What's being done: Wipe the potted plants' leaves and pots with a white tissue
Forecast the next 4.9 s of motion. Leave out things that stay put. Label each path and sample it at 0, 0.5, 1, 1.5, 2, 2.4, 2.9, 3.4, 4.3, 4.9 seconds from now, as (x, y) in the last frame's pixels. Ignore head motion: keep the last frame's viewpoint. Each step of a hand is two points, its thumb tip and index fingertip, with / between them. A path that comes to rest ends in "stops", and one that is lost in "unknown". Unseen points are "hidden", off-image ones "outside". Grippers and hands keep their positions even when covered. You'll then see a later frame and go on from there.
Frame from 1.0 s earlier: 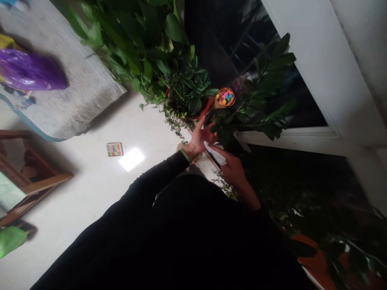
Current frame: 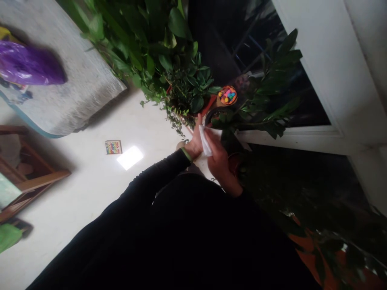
white tissue: (209, 139) (233, 130) (211, 131) (222, 134) (223, 145) (222, 137) (222, 137) (219, 141) (227, 118) (227, 123)
left hand: (201, 115)/(218, 117) (202, 111)/(222, 111) (204, 110)/(225, 108) (202, 110)/(224, 110) (201, 112)/(220, 114) (203, 111)/(222, 112) (205, 110)/(223, 112) (203, 109)/(221, 112) (207, 106)/(224, 113) (205, 107)/(220, 114)
right hand: (207, 149)/(201, 131) (232, 137)/(227, 120) (210, 137)/(204, 119) (220, 144)/(216, 124) (223, 149)/(215, 134) (220, 147)/(214, 129) (225, 145)/(215, 131) (224, 148)/(213, 134) (227, 128)/(215, 114) (226, 134)/(217, 116)

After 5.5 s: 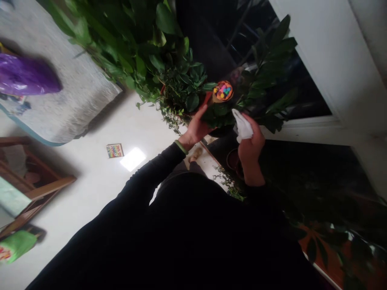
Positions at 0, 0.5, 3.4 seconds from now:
white tissue: (242, 126) (218, 134) (222, 127)
left hand: (206, 106)/(216, 105) (199, 106)/(215, 106) (214, 116)/(220, 114)
right hand: (243, 130)/(241, 111) (221, 145)/(214, 124) (224, 138)/(217, 119)

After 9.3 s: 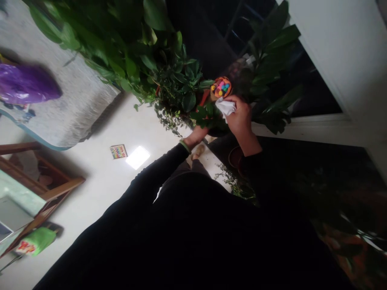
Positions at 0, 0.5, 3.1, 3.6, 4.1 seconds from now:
white tissue: (226, 107) (229, 105) (233, 132) (219, 137) (248, 124)
right hand: (222, 108)/(219, 104) (225, 105)/(222, 97) (231, 132)/(227, 126) (222, 138)/(213, 131) (244, 124)/(240, 114)

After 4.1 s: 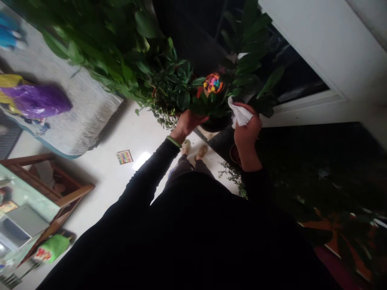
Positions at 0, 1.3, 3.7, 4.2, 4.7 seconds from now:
white tissue: (240, 114) (200, 123) (265, 135) hidden hidden
right hand: (236, 115)/(231, 106) (199, 129)/(188, 112) (272, 136)/(272, 133) unknown

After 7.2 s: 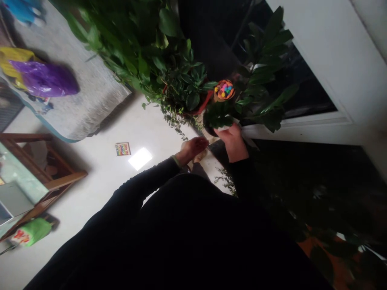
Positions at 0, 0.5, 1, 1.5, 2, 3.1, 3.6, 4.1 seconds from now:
white tissue: (224, 126) (218, 125) (223, 128) (229, 132) (237, 122) (262, 130) (242, 124) (249, 125)
left hand: (198, 140)/(204, 137) (198, 140)/(205, 138) (201, 129)/(208, 127) (214, 126)/(220, 127) (218, 130)/(222, 131) (246, 106)/(257, 104) unknown

